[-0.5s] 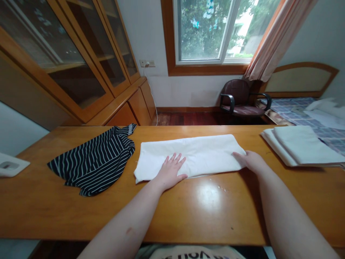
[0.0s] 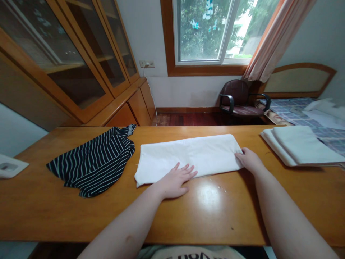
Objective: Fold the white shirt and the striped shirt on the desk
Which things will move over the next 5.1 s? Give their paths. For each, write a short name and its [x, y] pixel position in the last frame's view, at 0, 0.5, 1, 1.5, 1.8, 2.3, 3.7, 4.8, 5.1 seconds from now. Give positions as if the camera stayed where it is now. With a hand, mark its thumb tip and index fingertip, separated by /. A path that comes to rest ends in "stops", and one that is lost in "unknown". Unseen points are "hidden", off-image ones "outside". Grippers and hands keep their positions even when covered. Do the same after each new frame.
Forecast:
left hand: [188, 188]/[198, 175] [138, 179]/[131, 187] [141, 170]/[139, 164] [147, 153]/[146, 152] [146, 153]/[145, 144] [145, 159]/[150, 148] [147, 153]/[145, 152] [144, 155]/[146, 153] [144, 155]/[144, 152]

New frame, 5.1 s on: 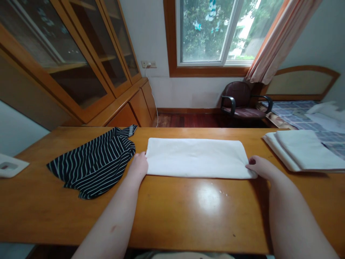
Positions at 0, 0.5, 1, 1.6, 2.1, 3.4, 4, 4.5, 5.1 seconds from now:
left hand: [145, 157]/[145, 153] [170, 165]/[167, 150] [171, 167]/[166, 152] unknown
right hand: [247, 164]/[249, 163] [213, 165]/[214, 150] [200, 161]/[204, 146] [194, 153]/[199, 142] [215, 146]/[225, 140] [214, 146]/[224, 140] [218, 147]/[228, 140] [220, 146]/[232, 141] [221, 146]/[232, 141]

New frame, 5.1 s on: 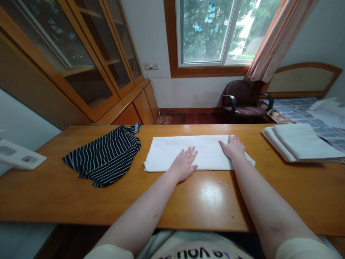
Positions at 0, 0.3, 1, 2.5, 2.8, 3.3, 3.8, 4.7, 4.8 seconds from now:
white shirt: [196, 153] [196, 153] [196, 153] [196, 153] [197, 153] [201, 153] [214, 150] [205, 151] [203, 152]
left hand: [193, 163]/[193, 151] [169, 160]/[168, 151] [151, 161]/[142, 156] [148, 156]/[144, 152] [153, 157]/[154, 153] [165, 154]/[164, 150] [191, 164]/[195, 150] [173, 150]/[169, 142] [169, 148]/[163, 139]

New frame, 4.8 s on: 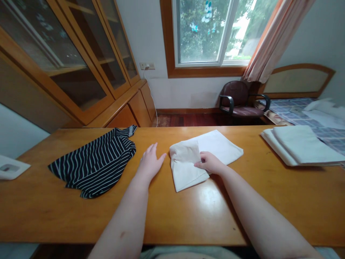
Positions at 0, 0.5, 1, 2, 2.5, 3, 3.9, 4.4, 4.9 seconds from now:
white shirt: [202, 156] [202, 162] [203, 161] [199, 162] [198, 162] [193, 163] stops
left hand: [165, 153]/[159, 143] [179, 164]/[177, 161] [184, 167]/[179, 163] [179, 163]/[171, 175] [189, 177]/[191, 161] [187, 172]/[186, 166] [179, 163]/[180, 153] [180, 161]/[180, 155] [179, 160]/[181, 156]
right hand: [195, 165]/[196, 165] [201, 171]/[203, 170] [202, 159]/[209, 162] [203, 158]/[205, 161] [215, 143]/[213, 151] [203, 159]/[208, 158] [206, 152]/[205, 149] [209, 147]/[211, 155] [204, 153]/[207, 155]

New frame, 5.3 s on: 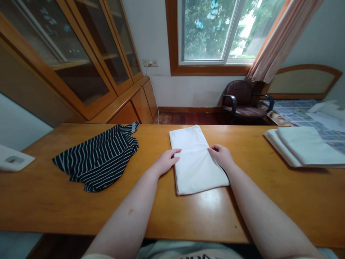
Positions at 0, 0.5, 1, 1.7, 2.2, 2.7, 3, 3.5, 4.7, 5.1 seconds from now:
white shirt: [195, 158] [194, 158] [194, 157] [194, 157] [192, 156] [191, 157] [191, 157] [190, 157] [191, 154] [190, 149]
left hand: [177, 158]/[181, 151] [177, 155]/[182, 152] [178, 187]/[180, 170] [179, 187]/[175, 171] [174, 181]/[175, 171] [177, 181]/[180, 172] [177, 182]/[175, 165] [191, 172]/[183, 154] [173, 161]/[180, 153] [172, 154]/[177, 150]
right hand: [209, 149]/[210, 152] [208, 150]/[208, 147] [208, 150]/[208, 150] [209, 150]/[207, 151] [206, 150]/[206, 147] [205, 151]/[203, 151] stops

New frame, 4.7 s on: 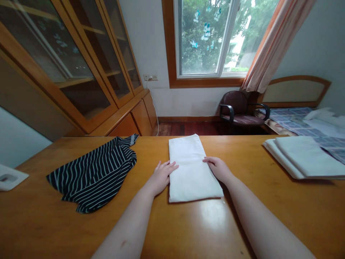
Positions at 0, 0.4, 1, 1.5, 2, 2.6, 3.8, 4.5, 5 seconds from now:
white shirt: [190, 168] [190, 162] [191, 158] [193, 162] [190, 157] [189, 166] [188, 167] [187, 168] [188, 178]
left hand: [173, 175]/[179, 166] [171, 168]/[177, 163] unknown
right hand: [209, 162]/[203, 162] [208, 165]/[202, 161] [209, 166]/[205, 162] [209, 164]/[206, 165] [208, 160]/[208, 154] [208, 162]/[205, 159] [196, 160]/[197, 160] [188, 160]/[192, 149] [191, 171]/[196, 158]

